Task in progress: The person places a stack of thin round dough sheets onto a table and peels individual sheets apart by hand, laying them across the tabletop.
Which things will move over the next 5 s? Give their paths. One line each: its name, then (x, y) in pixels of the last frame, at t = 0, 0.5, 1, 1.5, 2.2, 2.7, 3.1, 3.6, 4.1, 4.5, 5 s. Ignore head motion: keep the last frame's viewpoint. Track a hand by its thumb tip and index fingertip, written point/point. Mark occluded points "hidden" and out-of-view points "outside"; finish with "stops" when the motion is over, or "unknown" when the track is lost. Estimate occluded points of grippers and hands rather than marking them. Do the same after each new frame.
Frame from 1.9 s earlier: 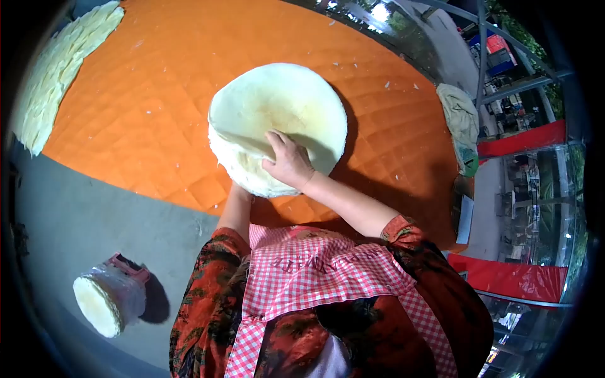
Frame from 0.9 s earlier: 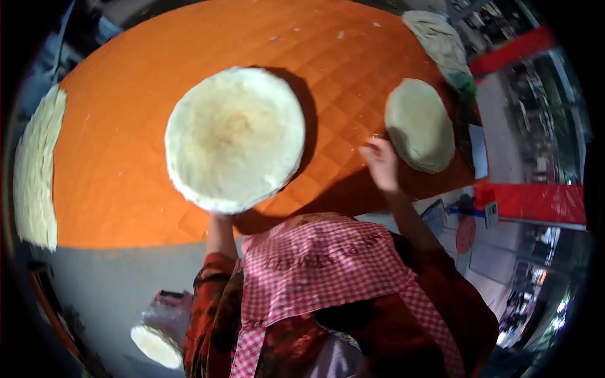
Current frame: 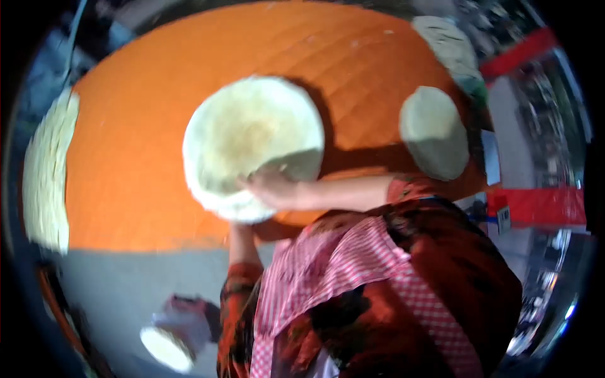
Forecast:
stack of round dough sheets: (253, 148) (252, 146) (248, 146) (246, 145) (249, 145) (248, 143) (159, 185) (128, 212) (135, 207) (134, 207) (122, 217)
thin round dough sheet: (253, 142) (341, 34) (353, 35) stops
thin round dough sheet: hidden hidden hidden (256, 137) (265, 37) (258, 27) stops
thin round dough sheet: hidden hidden hidden hidden hidden hidden hidden (117, 206) (280, 118) (331, 163) (331, 163)
left hand: (223, 190)/(238, 176) (217, 187)/(231, 174) (215, 185)/(227, 170) (215, 184)/(227, 169) (211, 189)/(223, 176) (206, 183)/(219, 170) (133, 209)/(144, 196) (116, 240)/(124, 228) (115, 243)/(125, 233) (112, 256)/(122, 244) (108, 243)/(117, 229)
right hand: (252, 196)/(244, 184) (395, 14)/(402, 3) (223, 197)/(212, 176) (214, 199)/(210, 181) outside (222, 205)/(212, 169) (131, 232)/(123, 204) (115, 232)/(115, 227) (339, 157)/(354, 143) (153, 231)/(153, 213) (128, 259)/(121, 244)

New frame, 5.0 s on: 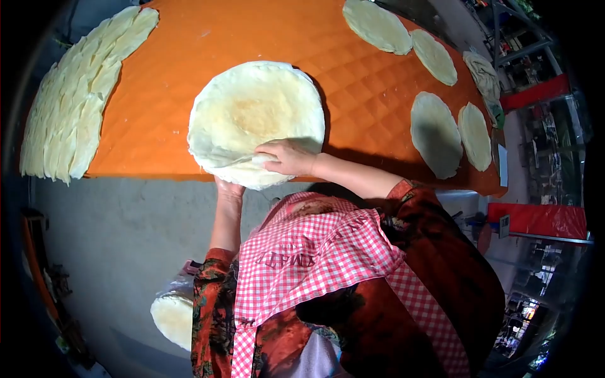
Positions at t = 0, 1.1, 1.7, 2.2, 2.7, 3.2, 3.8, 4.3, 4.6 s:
stack of round dough sheets: (256, 124) (264, 118) (253, 119) (212, 126) (216, 127) (219, 130) (207, 124) (209, 124) (208, 135)
thin round dough sheet: (256, 118) (435, 126) (434, 131) stops
thin round dough sheet: hidden hidden hidden (212, 119) (216, 116) (324, 54) (354, 75) stops
thin round dough sheet: hidden hidden hidden hidden hidden hidden (215, 122) (217, 118) (233, 29)
left hand: (214, 152)/(234, 139) (226, 153)/(239, 147) (214, 151)/(232, 142) (147, 156)/(172, 139) (175, 168)/(181, 160) (172, 169)/(181, 158) (177, 180)/(184, 162) (177, 172)/(189, 165) (177, 173)/(190, 165)
right hand: (266, 167)/(257, 149) (439, 141)/(439, 139) (298, 149)/(300, 127) (184, 162)/(184, 135) (190, 158)/(190, 152) (386, 58)/(378, 54) (207, 189)/(197, 160) (212, 153)/(211, 154) outside

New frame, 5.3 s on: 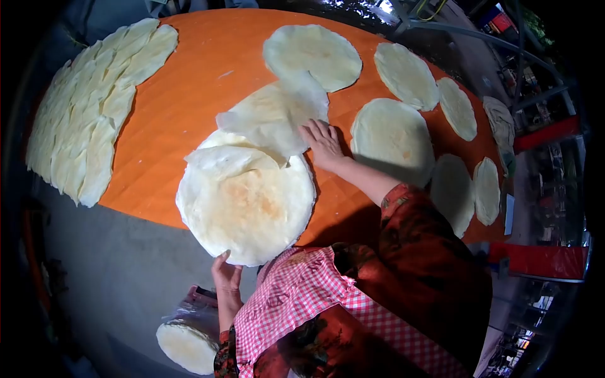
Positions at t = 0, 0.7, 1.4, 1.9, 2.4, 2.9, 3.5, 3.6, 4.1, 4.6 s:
stack of round dough sheets: (246, 203) (245, 204) (244, 204) (246, 200) (243, 193) (238, 191) (227, 177) (205, 173) (154, 178) (156, 178)
torn dough sheet: (274, 117) (292, 141) (237, 165) (218, 174) hidden hidden hidden hidden hidden hidden
right hand: (317, 142)/(309, 126) (242, 92)/(227, 94) unknown

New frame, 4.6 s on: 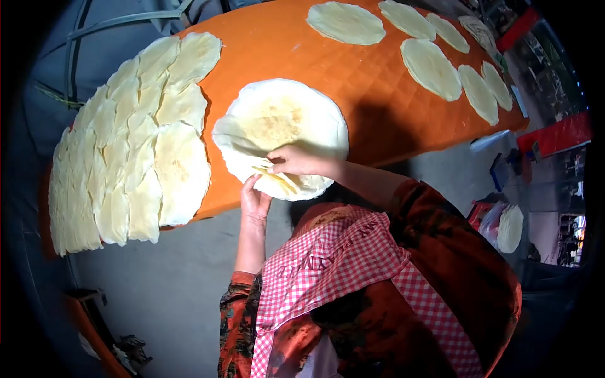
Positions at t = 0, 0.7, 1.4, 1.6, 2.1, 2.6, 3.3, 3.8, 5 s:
stack of round dough sheets: (281, 138) (285, 139) (284, 136) (282, 135) (284, 136) (286, 148) (284, 137) (281, 137) (272, 150)
thin round dough sheet: (281, 129) (364, 71) (415, 89) stops
thin round dough sheet: hidden hidden (280, 116) (277, 113) (293, 106) (326, 27) (291, 2) (283, 15) (283, 15)
thin round dough sheet: hidden hidden hidden hidden hidden hidden hidden (279, 133) (271, 146)
left hand: (257, 174)/(264, 162) (251, 178)/(257, 165) (252, 164)/(262, 159) (243, 167)/(260, 159) (266, 174)/(263, 168) (258, 180)/(261, 173) (262, 180)/(270, 168) (254, 170)/(273, 161) (260, 198)/(254, 183)
right hand: (273, 171)/(268, 160) (416, 73)/(413, 71) (277, 173)/(270, 149) (277, 175)/(268, 151) (276, 165)/(270, 159) (311, 30)/(305, 30) (319, 26)/(320, 26) (285, 167)/(277, 156) (274, 192)/(265, 184)

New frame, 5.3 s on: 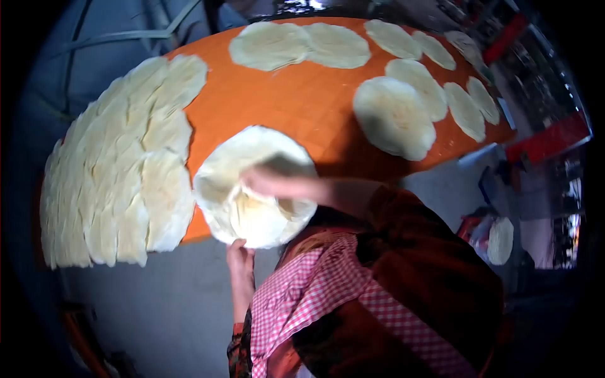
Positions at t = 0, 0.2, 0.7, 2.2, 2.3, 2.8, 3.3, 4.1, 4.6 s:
stack of round dough sheets: (255, 186) (257, 192) (259, 187) (267, 161) stops
thin round dough sheet: (269, 45) (269, 45) (269, 45) (271, 47) (270, 45) (286, 75) (285, 73) (287, 79) hidden
thin round dough sheet: (255, 172) (284, 108) (334, 109) stops
left hand: (245, 240)/(239, 225) (242, 241)/(239, 231) (243, 231)/(241, 224) (227, 191)/(223, 189) (236, 162)/(235, 162) (250, 84)/(268, 80) (262, 77)/(270, 79) (271, 86)/(264, 84) unknown
right hand: (252, 181)/(252, 185) (318, 82)/(312, 84) (325, 172)/(332, 177) (280, 58)/(275, 53) (279, 51)/(273, 50) (310, 96)/(295, 86) (281, 82)/(276, 82) (283, 81)/(282, 79) unknown

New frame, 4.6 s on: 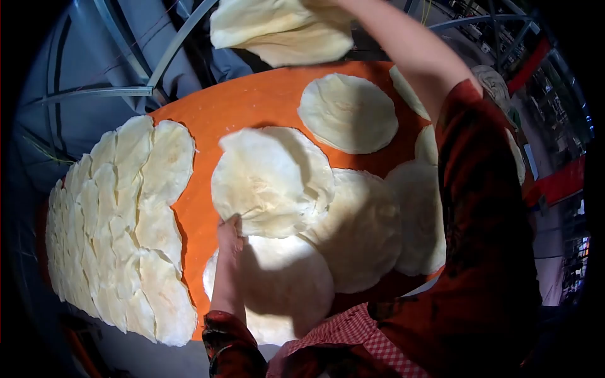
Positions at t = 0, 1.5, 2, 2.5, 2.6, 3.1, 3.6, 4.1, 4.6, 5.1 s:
thin round dough sheet: (167, 297) (167, 297) (167, 297) (167, 297) (166, 293) (127, 250) (156, 249) stops
thin round dough sheet: hidden hidden hidden hidden hidden (128, 324) (113, 315) (107, 309) (60, 313) hidden
thin round dough sheet: hidden hidden hidden hidden hidden hidden hidden (118, 338) (112, 315) (94, 307)

